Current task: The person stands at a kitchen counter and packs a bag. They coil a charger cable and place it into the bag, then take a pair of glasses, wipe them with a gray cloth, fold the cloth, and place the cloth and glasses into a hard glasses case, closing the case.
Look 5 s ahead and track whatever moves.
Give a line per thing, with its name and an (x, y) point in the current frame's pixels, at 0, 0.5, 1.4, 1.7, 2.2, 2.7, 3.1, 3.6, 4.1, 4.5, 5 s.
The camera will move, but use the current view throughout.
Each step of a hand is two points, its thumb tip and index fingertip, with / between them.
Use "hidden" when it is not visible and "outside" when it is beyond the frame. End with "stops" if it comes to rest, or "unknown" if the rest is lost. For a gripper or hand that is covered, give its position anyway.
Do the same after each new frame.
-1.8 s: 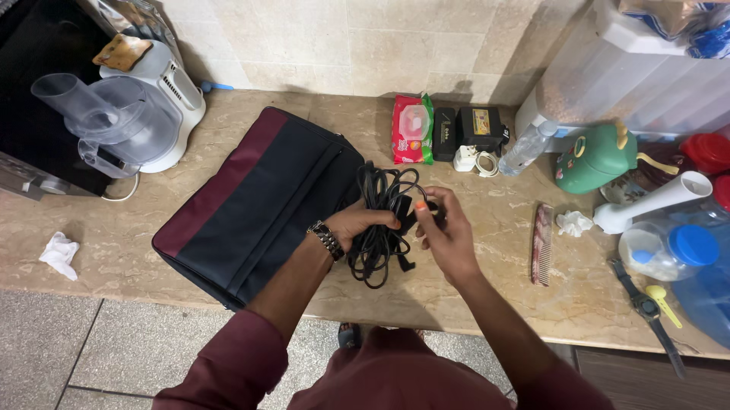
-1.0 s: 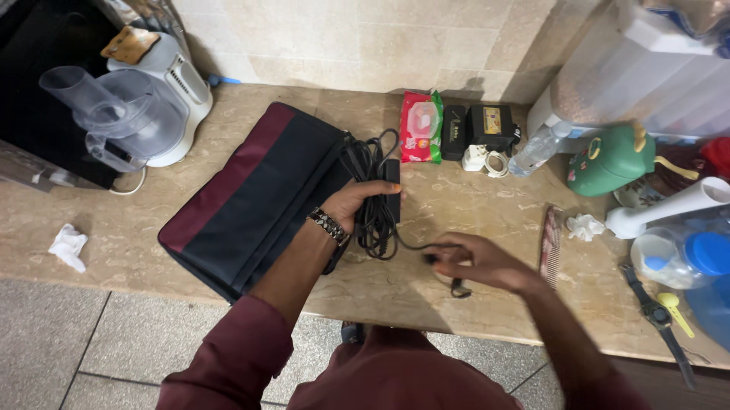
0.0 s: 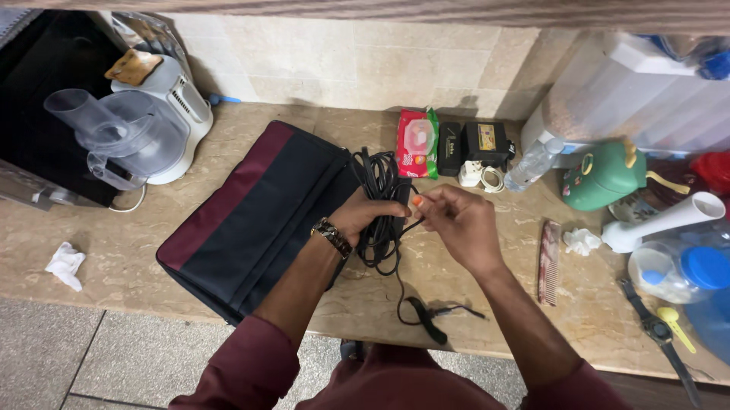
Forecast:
black laptop charger with cable: (382, 205) (391, 219) (387, 219) (393, 216) (386, 218) (371, 195) (378, 226) (386, 235) (393, 245) (396, 241) (410, 240)
left hand: (405, 212)/(407, 201) (410, 227)/(412, 212) (408, 215)/(412, 214) (409, 210)/(418, 206) (402, 206)/(406, 206) (381, 182)/(394, 184) (396, 231)/(401, 225) (403, 239)/(417, 223) (415, 250)/(420, 251) (415, 239)/(422, 240) (426, 237)/(431, 235)
right hand: (420, 203)/(420, 201) (442, 176)/(435, 180) (438, 196)/(435, 189) (424, 213)/(426, 199) (403, 222)/(403, 199) (398, 284)/(395, 268) (423, 265)/(421, 258) (413, 208)/(422, 205) (417, 181)/(430, 182) (426, 179)/(434, 177) (440, 181)/(441, 177)

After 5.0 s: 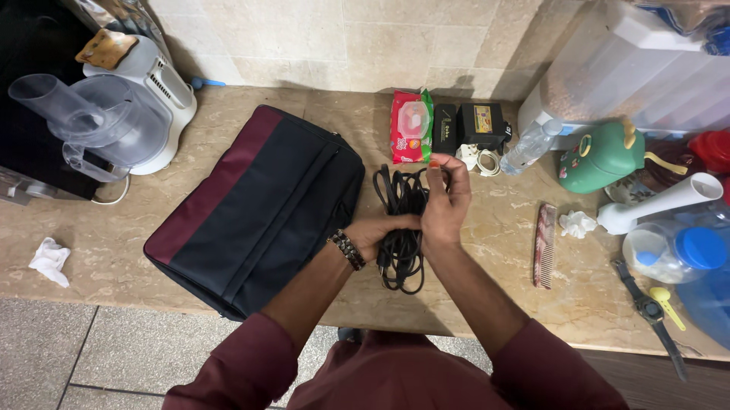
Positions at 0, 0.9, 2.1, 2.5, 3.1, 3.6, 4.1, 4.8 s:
black laptop charger with cable: (403, 228) (383, 183) (350, 207) (358, 195) (363, 202) (372, 203) (369, 194) (367, 192)
left hand: (419, 223)/(424, 222) (400, 190)/(395, 187) (374, 201)/(376, 196) (377, 189)/(381, 184) (384, 205)/(386, 201) (382, 178)/(387, 186) (380, 171)/(380, 171) (387, 176)/(387, 176)
right hand: (432, 166)/(433, 162) (396, 225)/(401, 211) (414, 165)/(407, 162) (387, 204)/(390, 169) (382, 226)/(389, 175) (386, 204)/(386, 187) (390, 226)/(394, 208) (427, 210)/(423, 202)

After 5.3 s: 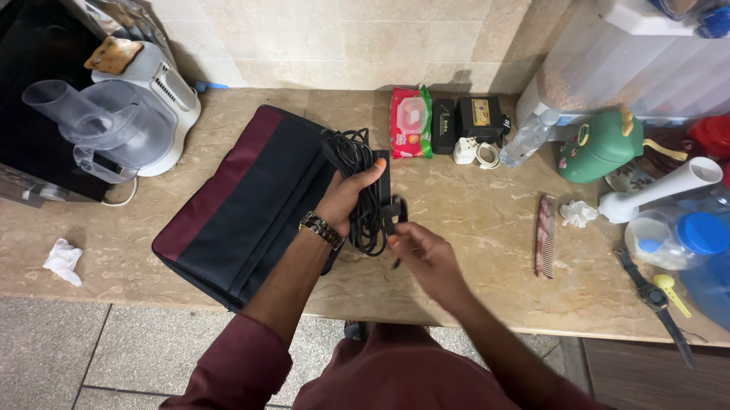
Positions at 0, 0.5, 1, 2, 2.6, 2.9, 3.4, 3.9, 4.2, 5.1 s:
black laptop charger with cable: (365, 188) (367, 202) (367, 202) (370, 209) (394, 237) (405, 241) (413, 233) (415, 235) (409, 240) (418, 242)
left hand: (381, 165)/(382, 167) (390, 192)/(389, 187) (389, 194)/(384, 184) (395, 204)/(392, 193) (422, 245)/(429, 237) (425, 262)/(418, 256) (404, 229)/(409, 237) (433, 284)/(415, 234) (408, 283)/(409, 255) (400, 282)/(405, 269)
right hand: (399, 244)/(396, 228) (384, 237)/(387, 222) (423, 229)/(413, 232) (429, 231)/(427, 250) (433, 223)/(451, 169) (413, 220)/(437, 195) (423, 203)/(437, 189) (413, 211)/(432, 194) (409, 214)/(427, 196) (450, 210)/(436, 190)

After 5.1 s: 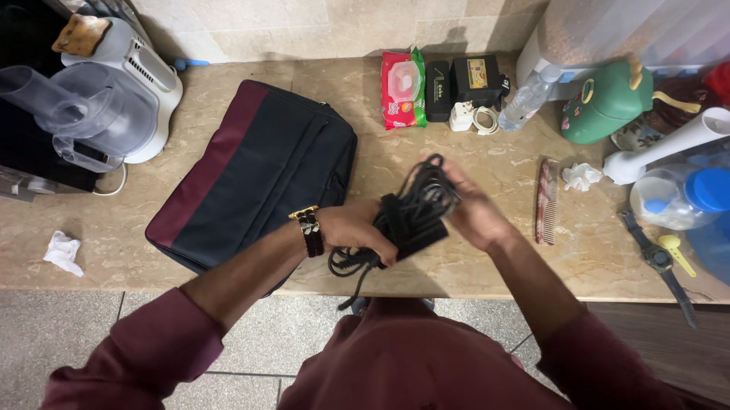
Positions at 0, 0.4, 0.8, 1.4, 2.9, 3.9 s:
black laptop charger with cable: (407, 220) (405, 212) (394, 195) (403, 175) (418, 174) (429, 190)
left hand: (389, 262)/(395, 248) (389, 259)/(393, 252) (384, 232)/(390, 197) (395, 208)/(382, 184) (403, 201)/(393, 178) (413, 203)/(421, 152)
right hand: (439, 184)/(426, 164) (417, 220)/(412, 202) (418, 241)/(413, 245) (421, 228)/(421, 242) (424, 213)/(422, 196) (429, 185)/(432, 173)

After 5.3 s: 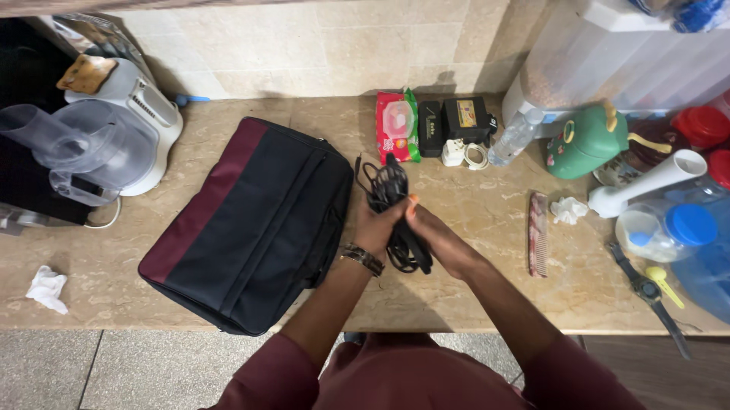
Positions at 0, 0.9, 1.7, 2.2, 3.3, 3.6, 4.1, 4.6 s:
black laptop charger with cable: (398, 216) (390, 211) (412, 214) (386, 232) (317, 230) hidden hidden hidden
black and maroon laptop bag: (249, 224) (249, 224) (249, 224) (249, 224) (265, 229) (257, 226) (258, 229) (264, 229)
left hand: (412, 198)/(400, 186) (403, 186)/(386, 176) (410, 280)/(392, 228) (340, 226)/(325, 213) (281, 173)/(283, 166) (279, 170)/(282, 160) (273, 169)/(281, 166) (281, 179)/(290, 175)
right hand: (410, 213)/(399, 206) (385, 244)/(391, 216) (403, 209)/(395, 211) (378, 258)/(389, 232) (346, 252)/(326, 210) (296, 182)/(299, 177) (302, 190)/(300, 175) (297, 189)/(295, 177)

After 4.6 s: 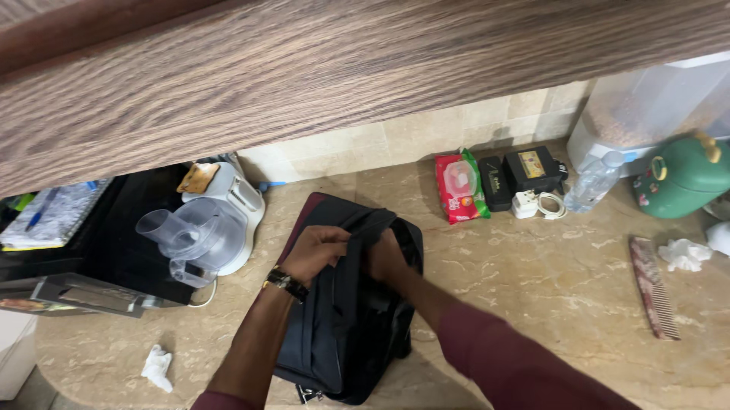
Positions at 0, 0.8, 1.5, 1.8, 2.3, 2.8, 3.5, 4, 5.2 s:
black and maroon laptop bag: (336, 296) (336, 293) (325, 279) (340, 271) (337, 278) (330, 283) (311, 276) (323, 286) (323, 286)
small clear plastic bottle: (593, 182) (593, 182) (593, 182) (593, 182) (593, 182) (593, 182) (593, 182) (585, 174) (517, 278)
left hand: (348, 248)/(355, 244) (363, 254)/(370, 250) (389, 271)/(379, 249) (411, 289)/(401, 247) (403, 281)/(390, 261) (386, 271)/(376, 263) (382, 278)/(378, 270) (402, 285)/(390, 273) (400, 307)/(386, 260)
right hand: (361, 255)/(359, 243) (375, 268)/(371, 254) (496, 287)/(494, 264) (539, 293)/(538, 265) (557, 264)/(559, 244) (518, 256)/(516, 249) (473, 195)/(472, 182) (562, 161)/(566, 152) (508, 291)/(507, 256)

